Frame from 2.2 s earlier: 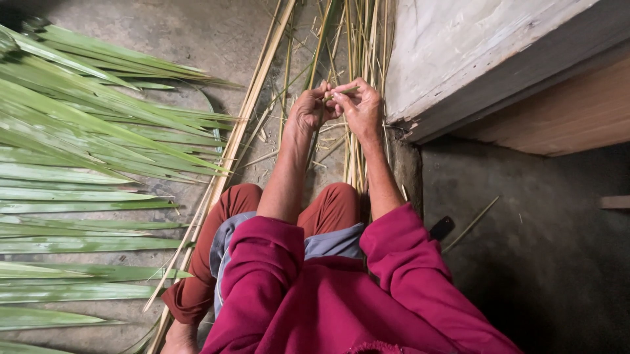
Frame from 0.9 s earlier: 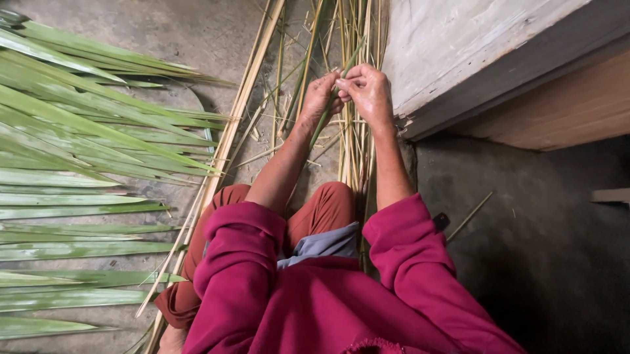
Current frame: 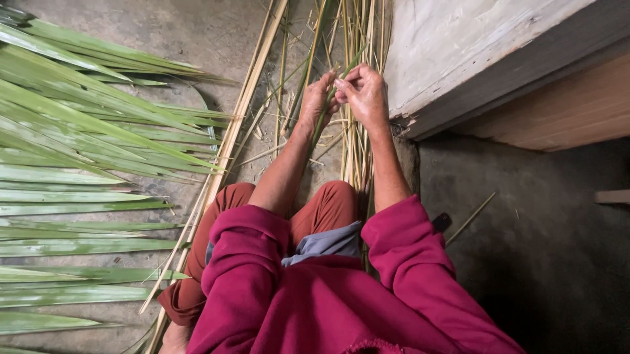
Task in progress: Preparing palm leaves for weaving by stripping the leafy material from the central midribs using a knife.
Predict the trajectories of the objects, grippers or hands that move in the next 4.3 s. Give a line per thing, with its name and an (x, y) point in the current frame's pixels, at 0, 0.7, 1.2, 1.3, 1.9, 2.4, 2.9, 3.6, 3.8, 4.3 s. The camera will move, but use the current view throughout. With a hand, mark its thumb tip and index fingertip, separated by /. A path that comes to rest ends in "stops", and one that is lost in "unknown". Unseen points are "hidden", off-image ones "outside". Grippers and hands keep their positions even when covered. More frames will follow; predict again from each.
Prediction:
left hand: (331, 74)/(337, 79) (325, 71)/(329, 81) (325, 74)/(329, 79) (326, 75)/(332, 78) (332, 74)/(336, 82) (332, 69)/(342, 78) (329, 65)/(337, 75) (323, 70)/(328, 79) (321, 71)/(325, 79) (313, 70)/(321, 77)
right hand: (339, 82)/(345, 78) (333, 96)/(340, 82) (333, 94)/(341, 86) (334, 95)/(343, 85) (333, 96)/(339, 89) (340, 83)/(342, 79) (339, 80)/(342, 78) (334, 89)/(337, 88) stops

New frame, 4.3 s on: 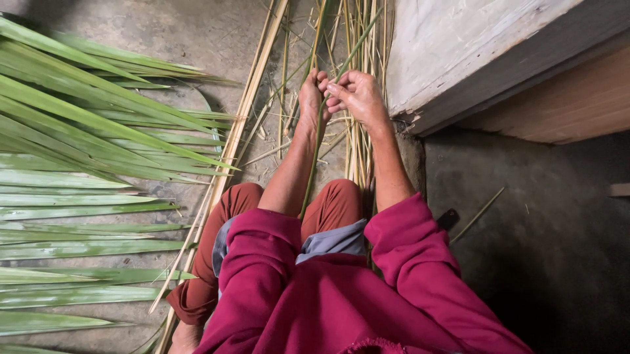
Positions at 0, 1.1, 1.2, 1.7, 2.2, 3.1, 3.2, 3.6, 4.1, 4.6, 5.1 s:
right hand: (332, 82)/(336, 85) (330, 79)/(334, 82) (333, 77)/(336, 80) (329, 89)/(333, 84) (325, 96)/(332, 89) (329, 87)/(334, 83) (327, 89)/(332, 82) (330, 87)/(334, 82) (331, 84)/(334, 79) (329, 92)/(333, 86) (330, 92)/(333, 86)

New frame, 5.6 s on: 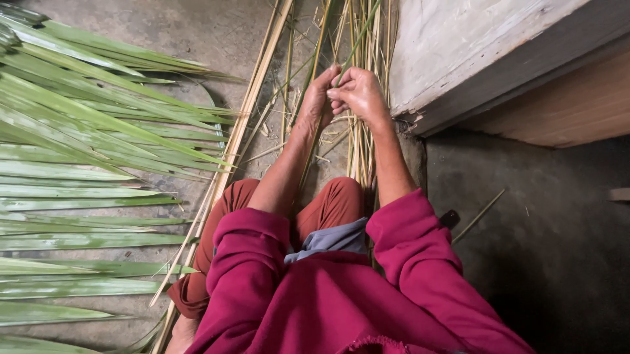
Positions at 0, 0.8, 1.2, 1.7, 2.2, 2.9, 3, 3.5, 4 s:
left hand: (322, 67)/(326, 77) (314, 71)/(321, 77) (315, 69)/(320, 77) (311, 71)/(313, 83) (313, 64)/(316, 74) (322, 67)/(332, 71) (323, 68)/(330, 73) (317, 71)/(321, 75) (312, 68)/(319, 74)

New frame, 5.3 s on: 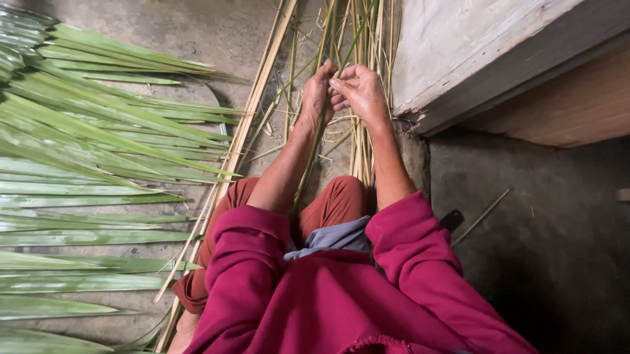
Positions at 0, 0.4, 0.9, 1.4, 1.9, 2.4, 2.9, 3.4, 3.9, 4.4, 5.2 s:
left hand: (328, 63)/(335, 72) (319, 66)/(327, 72) (316, 67)/(322, 73) (313, 68)/(322, 75) (312, 67)/(316, 75) (329, 59)/(338, 70) (329, 63)/(335, 72) (330, 66)/(333, 75) (325, 66)/(330, 76) (317, 63)/(324, 70) (329, 63)/(333, 73)

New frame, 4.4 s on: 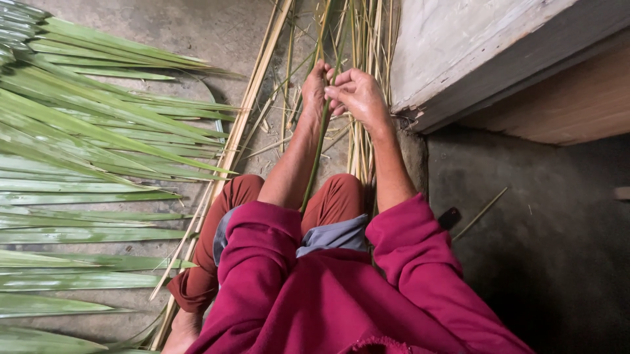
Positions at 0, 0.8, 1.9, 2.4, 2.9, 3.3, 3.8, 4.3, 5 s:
left hand: (318, 61)/(325, 68) (330, 61)/(335, 71) (323, 65)/(329, 75) (318, 65)/(325, 71) (329, 54)/(338, 69) (325, 61)/(329, 75) (321, 66)/(329, 74) (315, 67)/(320, 75) (321, 57)/(330, 73)
right hand: (330, 92)/(334, 86) (338, 74)/(344, 69) (333, 82)/(340, 78) (332, 90)/(335, 87) (333, 94)/(336, 90) (334, 82)/(337, 78) (341, 79)/(344, 76) (331, 92)/(337, 87) (336, 91)/(340, 85)

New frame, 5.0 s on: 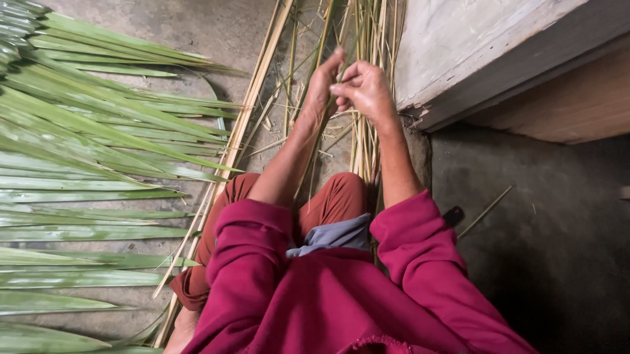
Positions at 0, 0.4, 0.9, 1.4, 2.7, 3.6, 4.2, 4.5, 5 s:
left hand: (323, 52)/(332, 68) (338, 59)/(347, 69) (339, 60)/(346, 68) (333, 59)/(341, 70) (325, 55)/(337, 70) (325, 65)/(333, 77) (323, 66)/(331, 75) (322, 69)/(331, 75) (319, 70)/(326, 78)
right hand: (338, 87)/(342, 81) (344, 73)/(347, 69) (346, 70)/(351, 68) (339, 81)/(342, 78) (334, 80)/(338, 76) (334, 74)/(341, 70) (332, 76)/(338, 70) (331, 85)/(336, 82) (332, 84)/(338, 80)

